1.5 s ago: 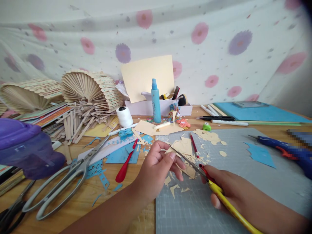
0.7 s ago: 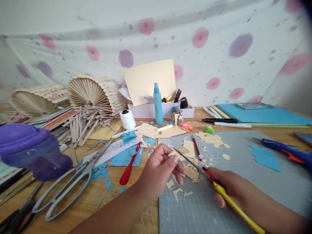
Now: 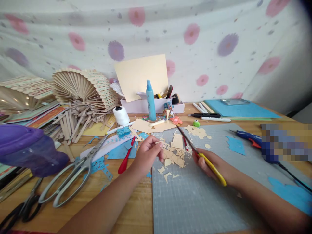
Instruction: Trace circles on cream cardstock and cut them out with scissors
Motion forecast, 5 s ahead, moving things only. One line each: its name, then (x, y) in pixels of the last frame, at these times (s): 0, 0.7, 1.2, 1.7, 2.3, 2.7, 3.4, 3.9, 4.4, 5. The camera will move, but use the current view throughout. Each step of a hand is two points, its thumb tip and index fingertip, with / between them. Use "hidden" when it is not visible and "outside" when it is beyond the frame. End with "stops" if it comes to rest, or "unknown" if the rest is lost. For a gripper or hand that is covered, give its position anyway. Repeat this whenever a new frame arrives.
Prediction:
yellow-handled scissors: (197, 153) (206, 140) (190, 160) (191, 160) (192, 161) (197, 156) (192, 165) stops
small cream cardstock piece: (160, 143) (158, 138) (160, 142) (162, 144) (163, 145) (161, 143) (165, 145) (168, 148) stops
left hand: (163, 143)/(160, 147) (162, 140)/(159, 138) (165, 143)/(162, 142) (165, 145)/(164, 145) (166, 146)/(164, 147) (162, 141)/(161, 145) (166, 145)/(163, 147) (170, 149)/(165, 151) (171, 152)/(164, 154) (170, 154)/(165, 154)
right hand: (195, 162)/(199, 166) (201, 145)/(202, 146) (188, 165)/(191, 166) (190, 166)/(193, 170) (192, 166)/(194, 171) (196, 166)/(194, 165) (188, 171)/(188, 167) (189, 171)/(185, 167) (190, 172)/(184, 167) (188, 174)/(191, 170)

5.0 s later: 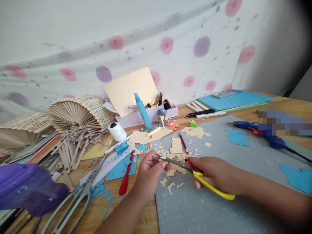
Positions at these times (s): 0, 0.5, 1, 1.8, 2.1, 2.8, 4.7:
yellow-handled scissors: (194, 172) (194, 172) (195, 173) (198, 167) (195, 172) stops
left hand: (166, 163)/(161, 164) (165, 162)/(161, 164) (166, 164)/(163, 165) (163, 156)/(159, 156) (162, 156)/(160, 156) (164, 157)/(162, 162) (164, 158)/(158, 163)
right hand: (191, 181)/(194, 176) (191, 178)/(193, 176) (193, 181)/(196, 178) (196, 175)/(196, 172) (192, 180)/(192, 174) (191, 177)/(196, 178) (190, 181)/(195, 180)

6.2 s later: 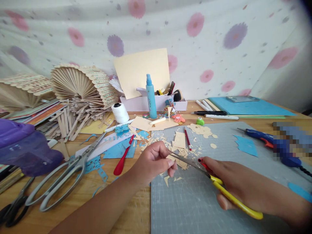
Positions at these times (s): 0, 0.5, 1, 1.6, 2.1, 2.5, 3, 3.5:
yellow-handled scissors: (211, 177) (208, 177) (207, 172) (209, 173) (206, 170) stops
small cream cardstock piece: (171, 158) (171, 159) (171, 157) (167, 146) (169, 149) stops
left hand: (174, 162)/(165, 160) (173, 163)/(165, 159) (174, 161)/(166, 159) (171, 149)/(165, 148) (172, 151)/(166, 152) stops
right hand: (214, 194)/(205, 179) (209, 185)/(200, 180) (208, 178)/(203, 178) (208, 188)/(205, 182) (205, 179)/(202, 185) (205, 187)/(202, 180) (205, 180)/(203, 184) (205, 180)/(204, 183)

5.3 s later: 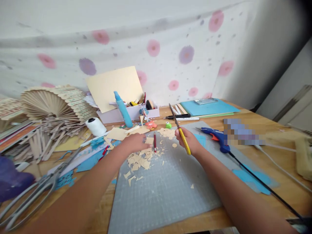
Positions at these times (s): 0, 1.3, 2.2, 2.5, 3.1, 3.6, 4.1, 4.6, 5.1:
yellow-handled scissors: hidden (162, 150) (162, 152) (162, 153) (165, 150) (164, 152) (162, 157) stops
cream cardstock rectangle with traced circles: (149, 140) (136, 135) (138, 142) (139, 142) (142, 146) (134, 141) (136, 147) (133, 144) (134, 150)
left hand: (153, 143)/(148, 138) (133, 136)/(132, 135) (136, 144)/(137, 142) (137, 144)/(139, 143) (138, 146)/(141, 144) (131, 140)/(131, 144) (133, 144)/(134, 146) (131, 142)/(132, 143) (133, 146)/(133, 148)

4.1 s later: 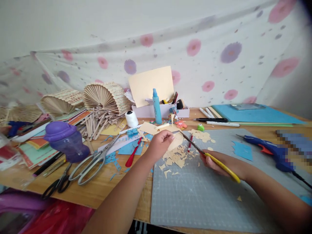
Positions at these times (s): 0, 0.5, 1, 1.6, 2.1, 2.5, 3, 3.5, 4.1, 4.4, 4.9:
yellow-handled scissors: (205, 155) (201, 153) (202, 154) (203, 153) (199, 154) (195, 162) (195, 159) stops
cream cardstock rectangle with traced circles: (175, 140) (172, 136) (174, 142) (169, 133) (165, 131) (158, 128) (168, 129) (162, 128) (166, 130) stops
left hand: (174, 136)/(173, 139) (172, 134)/(171, 136) (174, 138)/(172, 140) (169, 131)/(168, 132) (164, 128)/(161, 130) (160, 126)/(156, 130) (169, 131)/(167, 137) (163, 128)/(161, 135) (168, 131)/(164, 138) (169, 130)/(167, 135) (168, 130)/(166, 135)
right hand: (202, 163)/(209, 167) (197, 158)/(202, 162) (197, 160)/(204, 165) (198, 159)/(203, 164) (193, 160)/(197, 163) (190, 166)/(192, 168) (189, 164)/(190, 167) (190, 163)/(192, 167) (190, 164)/(192, 168) (190, 162)/(195, 168) (186, 164)/(193, 167)

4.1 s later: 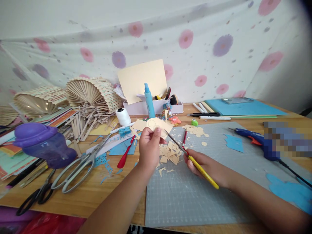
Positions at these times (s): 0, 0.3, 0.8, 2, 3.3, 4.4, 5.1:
yellow-handled scissors: (189, 156) (190, 156) (190, 156) (192, 153) (200, 147) (191, 156) (189, 156)
cream cardstock rectangle with traced circles: (159, 127) (159, 126) (159, 126) (166, 131) (185, 149) (161, 126) (167, 129)
left hand: (161, 128)/(157, 136) (162, 128)/(159, 133) (161, 128)/(159, 132) (170, 134)/(166, 137) (186, 151)/(179, 154) (162, 129)/(162, 138) (166, 134)/(162, 144)
right hand: (184, 162)/(186, 166) (184, 160)/(190, 166) (180, 162)/(188, 164) (185, 157)/(191, 164) (195, 148)/(192, 156) (183, 160)/(187, 165) (181, 162)/(186, 165)

